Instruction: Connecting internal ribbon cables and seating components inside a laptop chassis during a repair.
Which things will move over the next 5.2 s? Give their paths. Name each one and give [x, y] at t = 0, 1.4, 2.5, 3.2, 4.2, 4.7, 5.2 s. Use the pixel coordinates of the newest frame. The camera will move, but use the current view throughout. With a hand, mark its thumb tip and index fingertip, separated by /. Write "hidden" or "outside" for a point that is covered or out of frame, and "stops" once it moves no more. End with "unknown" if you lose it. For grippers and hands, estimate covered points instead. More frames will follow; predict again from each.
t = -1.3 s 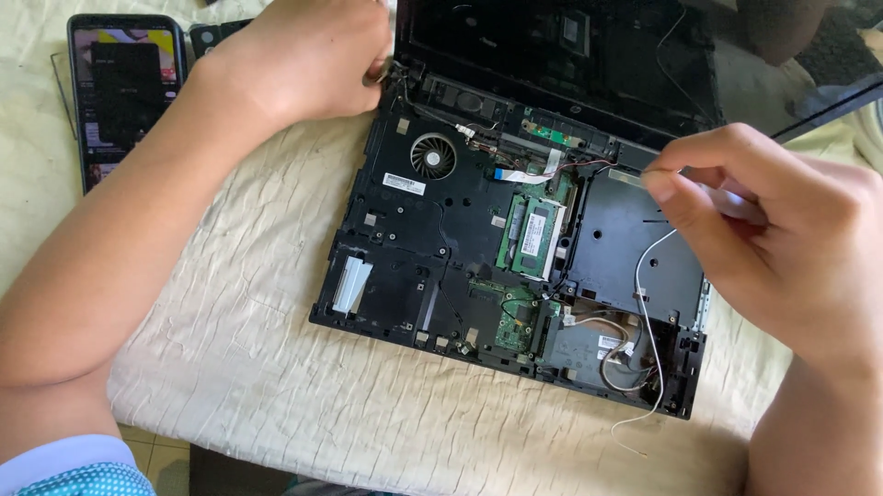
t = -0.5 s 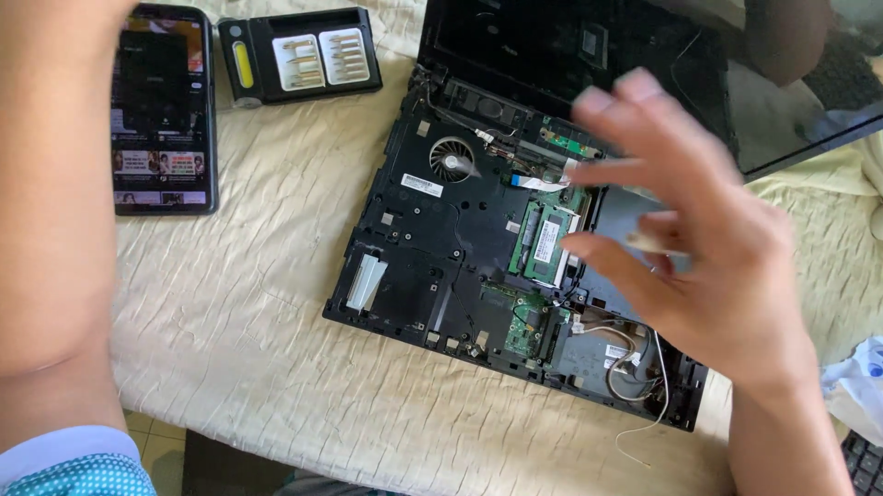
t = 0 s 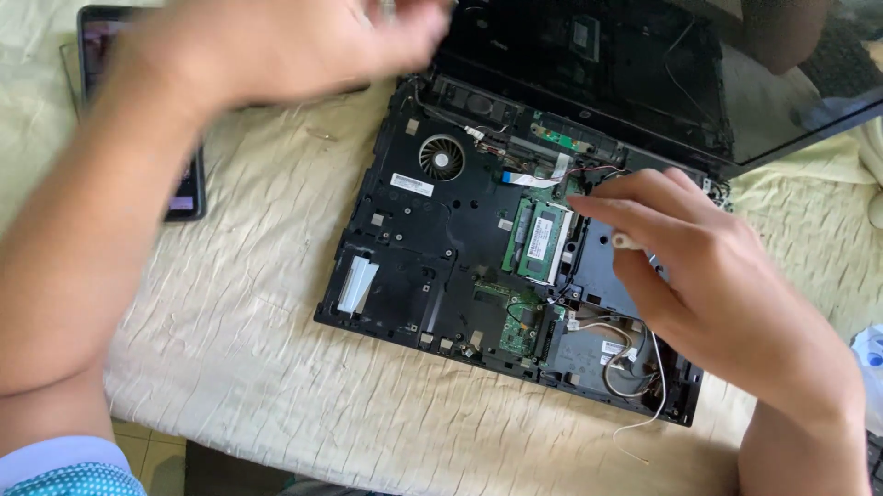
white precision screwdriver: [629, 241] [619, 176] [636, 209] hidden [451, 249] hidden hidden
left hand: [431, 21]/[388, 45] [539, 166]/[528, 163] [525, 192]/[539, 175] [512, 141]/[521, 146] [510, 143]/[516, 152] stops
right hand: [624, 242]/[572, 200] [607, 185]/[602, 165] [611, 209]/[625, 211] [491, 278]/[522, 276] [448, 240]/[474, 245] stops

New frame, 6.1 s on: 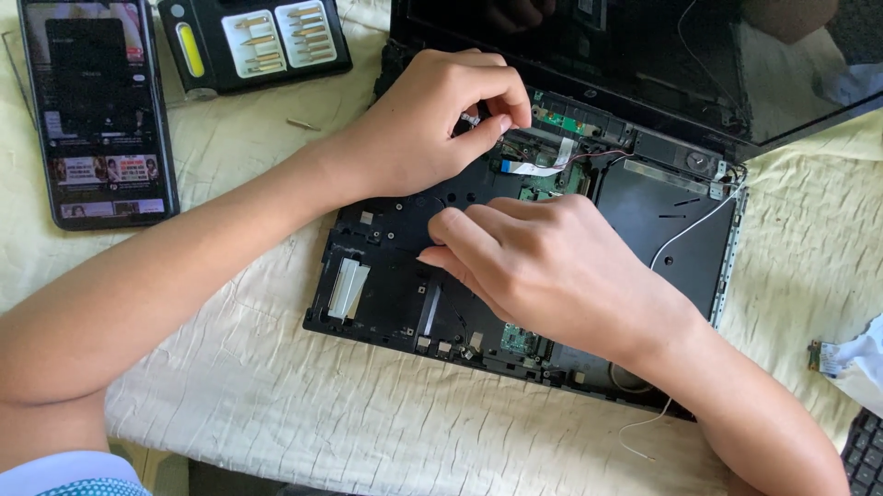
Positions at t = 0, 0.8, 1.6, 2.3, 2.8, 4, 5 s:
left hand: [511, 119]/[519, 133] [510, 121]/[517, 132] [507, 115]/[515, 129] [507, 118]/[511, 132] [510, 119]/[514, 133] [509, 115]/[518, 127] [501, 73]/[511, 75]
right hand: [429, 247]/[474, 251] [419, 257]/[458, 253] [456, 243]/[439, 243] [438, 240]/[457, 244] [498, 253]/[435, 245] [464, 244]/[437, 236] [362, 230]/[374, 218]

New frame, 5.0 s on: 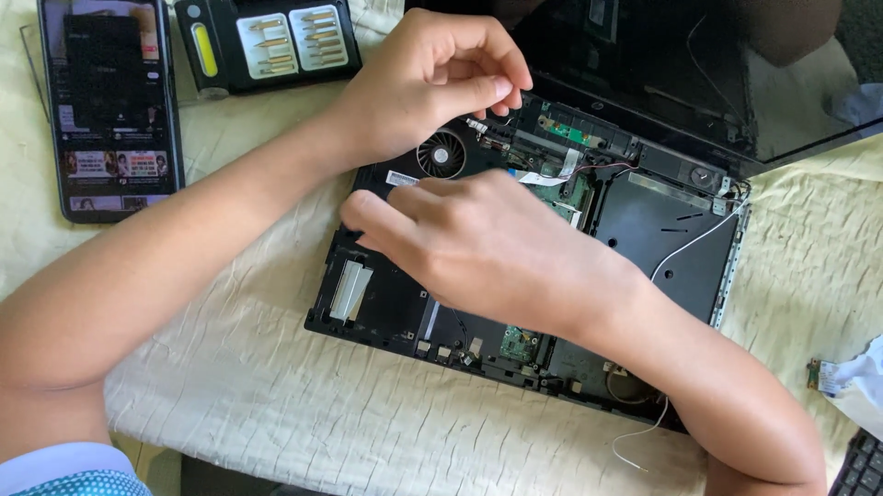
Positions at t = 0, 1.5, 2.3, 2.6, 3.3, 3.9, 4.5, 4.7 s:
left hand: [510, 88]/[520, 90] [513, 99]/[525, 104] [514, 103]/[524, 110] [515, 104]/[525, 112] [512, 108]/[520, 118] stops
right hand: [368, 237]/[380, 225] [409, 237]/[381, 241] [405, 227]/[406, 242] [421, 245]/[379, 253] [350, 255]/[385, 229] [346, 232]/[388, 219] [396, 230]/[382, 234] [357, 236]/[413, 238]

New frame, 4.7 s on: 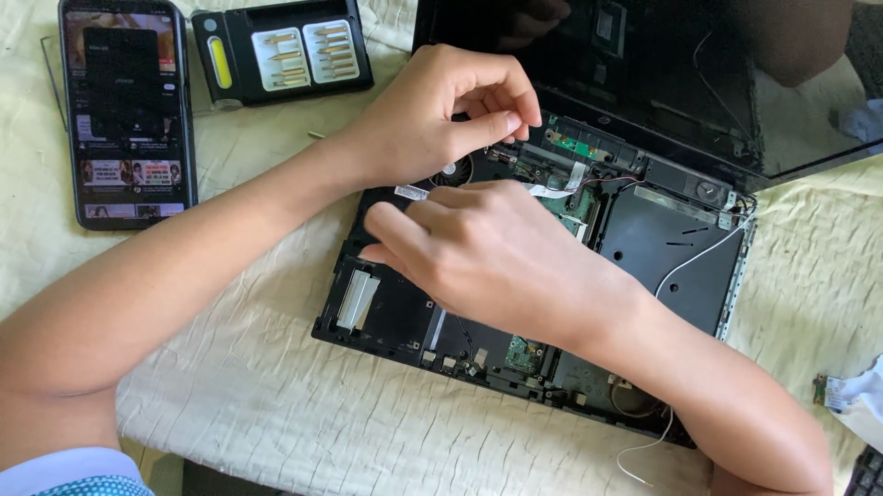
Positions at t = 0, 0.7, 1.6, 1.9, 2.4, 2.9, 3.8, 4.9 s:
left hand: [522, 121]/[531, 134] [520, 121]/[530, 133] [521, 123]/[529, 133] [522, 123]/[530, 133] [521, 124]/[529, 133] [524, 124]/[532, 134] [492, 68]/[533, 65] [485, 79]/[529, 78]
right hand: [365, 246]/[421, 249] [373, 241]/[398, 238] [369, 247]/[416, 239] [403, 229]/[408, 255] [365, 254]/[433, 246] [422, 254]/[374, 241] [416, 207]/[406, 199] [393, 211]/[398, 197]

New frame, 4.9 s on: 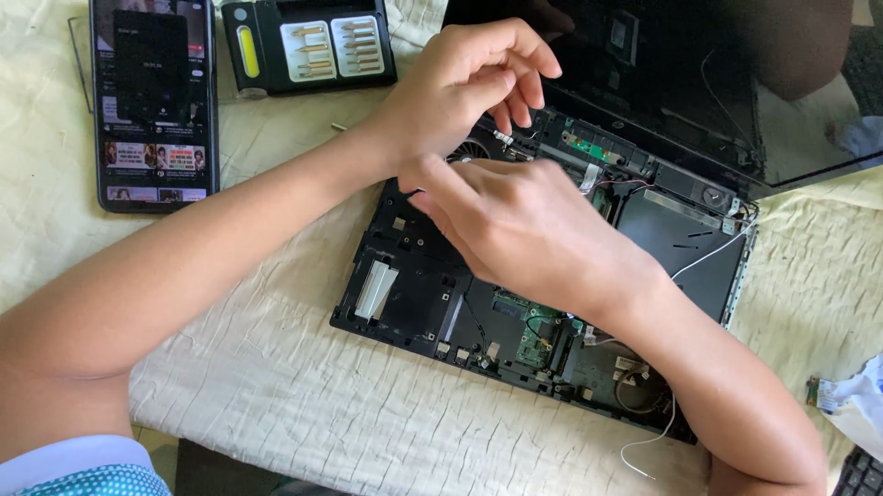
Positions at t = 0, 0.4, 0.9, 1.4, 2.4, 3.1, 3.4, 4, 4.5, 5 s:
right hand: [418, 201]/[425, 187] [436, 205]/[413, 206] [428, 197]/[398, 186] [419, 205]/[439, 176] [404, 194]/[456, 195] [414, 197]/[455, 195] [457, 200]/[401, 190] [463, 203]/[407, 187] [409, 194]/[439, 189] [423, 195]/[430, 191]

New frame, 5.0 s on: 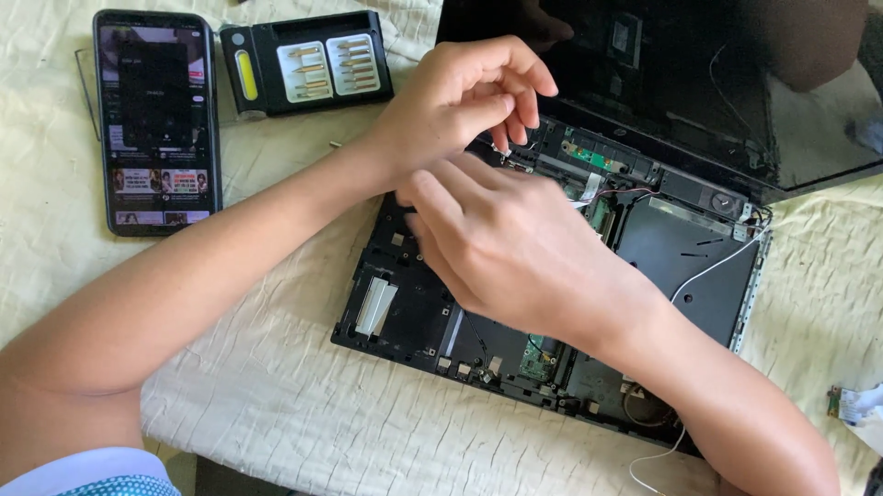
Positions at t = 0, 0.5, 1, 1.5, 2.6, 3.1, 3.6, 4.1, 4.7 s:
white precision screwdriver: hidden hidden hidden hidden hidden hidden [623, 157] [682, 201] [647, 196]
left hand: [513, 100]/[548, 100] [510, 102]/[549, 102] [508, 102]/[549, 103] [510, 104]/[550, 103] [508, 102]/[551, 106] [510, 104]/[550, 107] [527, 102]/[551, 110] [570, 127]/[571, 134] [566, 142]/[563, 147]
right hand: [417, 213]/[423, 209] [450, 224]/[407, 212] [409, 210]/[461, 211] [465, 222]/[415, 215] [421, 209]/[461, 203] [437, 227]/[417, 235] [601, 143]/[622, 158] [642, 199]/[660, 190] [619, 186]/[637, 167]

